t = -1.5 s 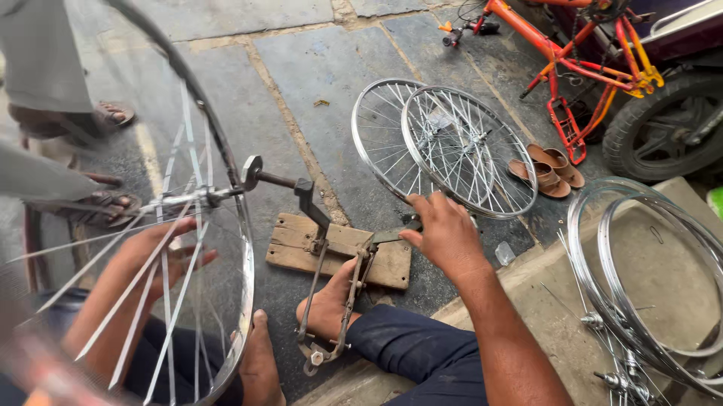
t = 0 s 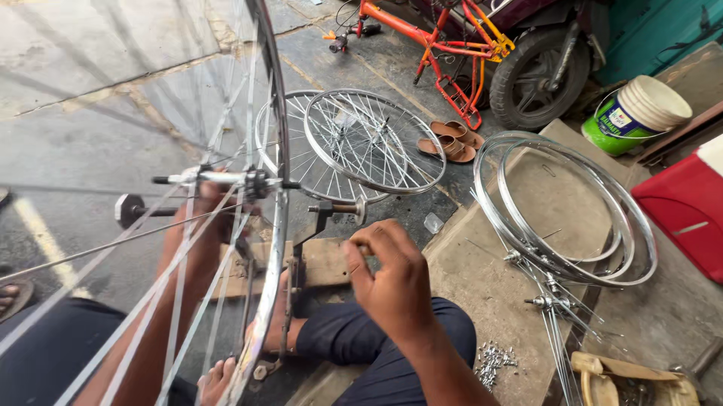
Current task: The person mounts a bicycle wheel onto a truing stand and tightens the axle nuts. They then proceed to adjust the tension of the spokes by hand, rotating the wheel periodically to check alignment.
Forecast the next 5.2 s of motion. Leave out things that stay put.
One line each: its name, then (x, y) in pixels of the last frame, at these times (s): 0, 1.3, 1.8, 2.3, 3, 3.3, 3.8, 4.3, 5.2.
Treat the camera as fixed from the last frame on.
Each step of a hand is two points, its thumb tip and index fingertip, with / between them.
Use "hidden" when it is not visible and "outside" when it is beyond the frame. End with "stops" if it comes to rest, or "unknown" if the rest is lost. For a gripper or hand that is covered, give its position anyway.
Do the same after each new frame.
chrome spoked bicycle wheel: (209, 183) (267, 205) (267, 206) (251, 204) (267, 206) (252, 204) (258, 206) (259, 205) (265, 205)
metal truing stand with wooden base: (277, 265) (233, 258) (236, 254) (236, 252) (232, 257) (244, 259) (248, 255) stops
left hand: (205, 179)/(239, 186) (250, 209)/(260, 217) (251, 207)/(259, 212) (245, 207)/(258, 217) (250, 210)/(259, 221) (242, 207)/(252, 219) (246, 212)/(254, 224) stops
right hand: (344, 245)/(352, 240) (317, 210)/(321, 206) (304, 209)/(311, 204) (299, 206)/(306, 205) (301, 207)/(306, 201) (299, 207)/(303, 199) (349, 216)/(349, 191) (351, 215)/(354, 189) (360, 198)/(357, 188)

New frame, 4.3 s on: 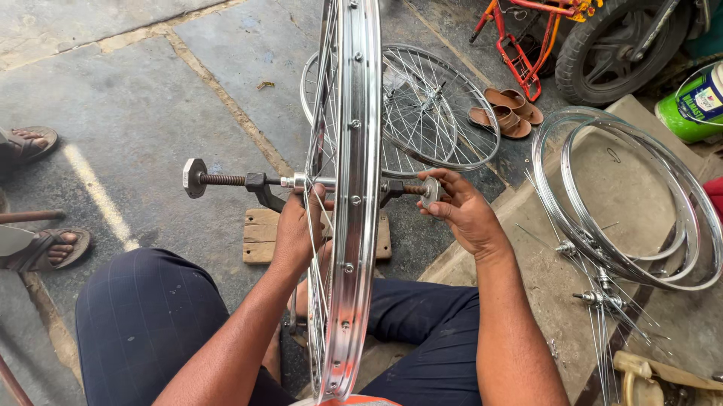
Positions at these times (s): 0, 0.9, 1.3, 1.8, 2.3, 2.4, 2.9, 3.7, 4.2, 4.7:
left hand: (318, 186)/(319, 195) (318, 191)/(318, 197) (317, 196)/(315, 198) (315, 197)/(319, 199) (330, 214)/(309, 194) (315, 235)/(305, 215) (236, 158)/(231, 183) (230, 162)/(218, 166) (249, 162)/(240, 179) (233, 123)/(233, 158)
right hand: (430, 202)/(429, 172) (441, 183)/(428, 169) (442, 180)/(427, 181) (449, 211)/(430, 176) (440, 163)/(437, 153) (426, 173)/(426, 158) (412, 163)/(410, 171) (420, 166)/(420, 178) (407, 164)/(414, 169) (412, 175)/(420, 190)

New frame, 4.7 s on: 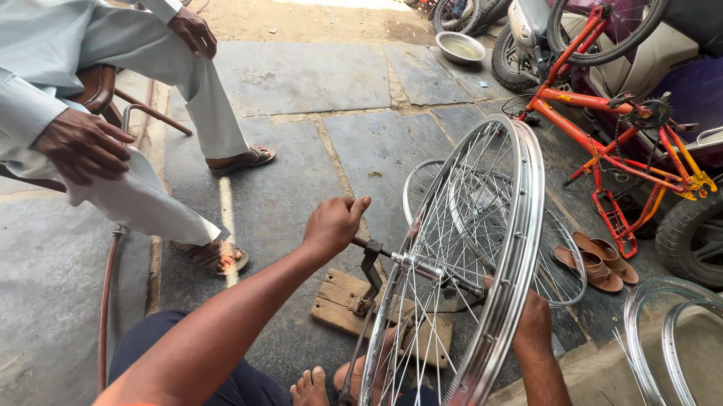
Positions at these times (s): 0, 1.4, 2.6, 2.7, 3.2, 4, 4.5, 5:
metal truing stand with wooden base: (378, 314) (381, 315) (392, 307) (391, 308) (394, 309) (383, 294) stops
left hand: (366, 196)/(351, 220) (373, 225)/(352, 237) (360, 213)/(347, 224) (358, 214)/(345, 224) (348, 217)/(344, 225) (339, 364)/(336, 374) (341, 357)/(339, 364) (341, 357)/(339, 360)
right hand: (493, 285)/(497, 303) (493, 282)/(494, 296) (523, 284)/(511, 290) (523, 276)/(508, 290) (519, 283)/(507, 294) outside/(390, 397) (389, 399)/(389, 390) (399, 374)/(389, 379)

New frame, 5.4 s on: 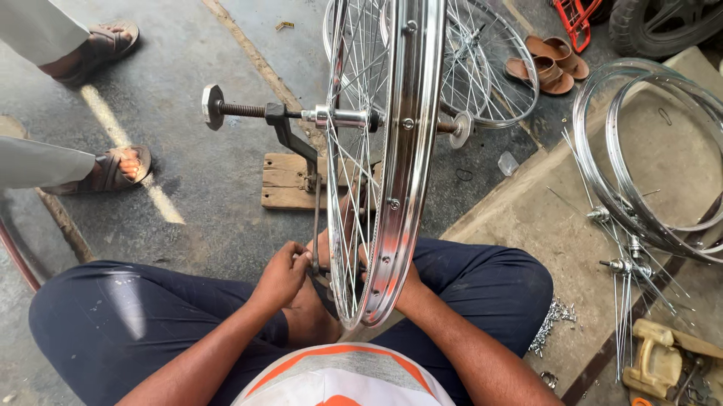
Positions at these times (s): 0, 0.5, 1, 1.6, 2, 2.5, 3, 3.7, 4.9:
metal truing stand with wooden base: (325, 184) (323, 191) (323, 198) (327, 189) (332, 189) (331, 189) (327, 198) (326, 198) (325, 189)
left hand: (308, 255)/(306, 256) (330, 299)/(331, 282) (364, 119)/(381, 93) (292, 226)/(300, 202) (298, 127)/(301, 116) (297, 126)/(293, 136) (278, 122)/(254, 74) (247, 97)/(246, 109) (242, 92)/(245, 105)
right hand: (362, 269)/(357, 265) (390, 127)/(387, 133) (385, 136)/(385, 131) (389, 135)/(395, 123) (391, 134)/(392, 122) (386, 139)/(391, 122) (430, 128)/(442, 113) (449, 116)/(444, 143) (451, 116)/(447, 139)

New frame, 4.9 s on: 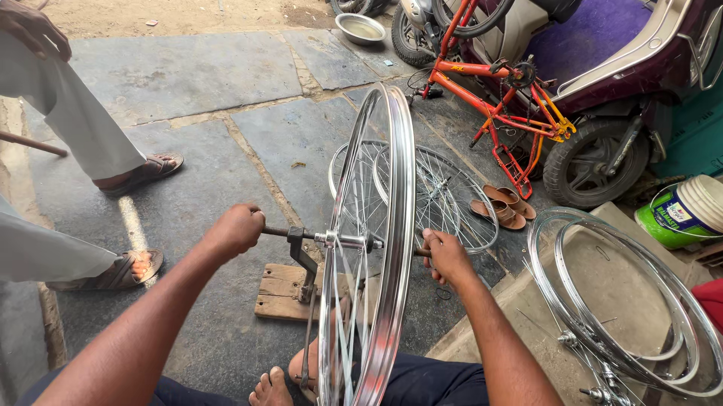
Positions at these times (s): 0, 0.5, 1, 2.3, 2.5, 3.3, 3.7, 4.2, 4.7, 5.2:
metal truing stand with wooden base: (320, 293) (321, 291) (326, 288) (320, 276) (322, 279) (320, 283) (314, 276) stops
left hand: (260, 209)/(259, 219) (264, 203)/(263, 212) (263, 209)/(262, 220) (253, 189)/(255, 200) (260, 196)/(264, 200) (259, 203)/(260, 210) (284, 288)/(276, 297) (296, 350)/(292, 351) (293, 341)/(288, 362) (326, 358)/(320, 363)
right hand: (428, 234)/(425, 253) (428, 229)/(426, 244) (426, 226)/(422, 236) (426, 213)/(422, 231) (427, 224)/(427, 225) (432, 227)/(426, 235) (430, 257)/(428, 258) (341, 362)/(346, 343) (345, 359)/(345, 343) (372, 356)/(379, 345)

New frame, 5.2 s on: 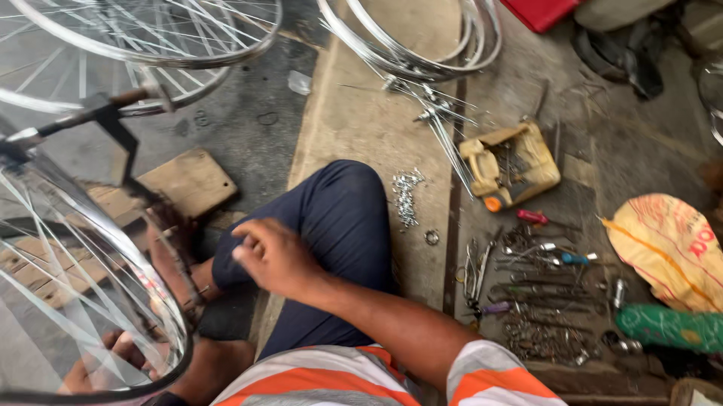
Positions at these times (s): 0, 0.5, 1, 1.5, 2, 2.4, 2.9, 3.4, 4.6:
chrome spoked bicycle wheel: (51, 226) (51, 226) (51, 226) (51, 226) (51, 226) (51, 226) (51, 226) (50, 126) (58, 124)
small round metal spoke wrench: (432, 237) (436, 232) (439, 166) hidden hidden hidden hidden hidden hidden
left hand: (217, 272)/(218, 277) (194, 283)/(201, 289) (154, 289)/(169, 301) (155, 304)/(159, 307) (153, 303)/(153, 301) (153, 305)/(153, 303) (165, 323)/(145, 307) (207, 340)/(190, 324) (205, 339)/(190, 327)
right hand: (241, 252)/(242, 237) (433, 235)/(435, 217) (444, 152)/(440, 151) (212, 259)/(203, 230) (237, 244)/(227, 254) (236, 248)/(229, 256) (234, 244)/(225, 248) (231, 242)/(222, 248) (223, 247)/(216, 252)

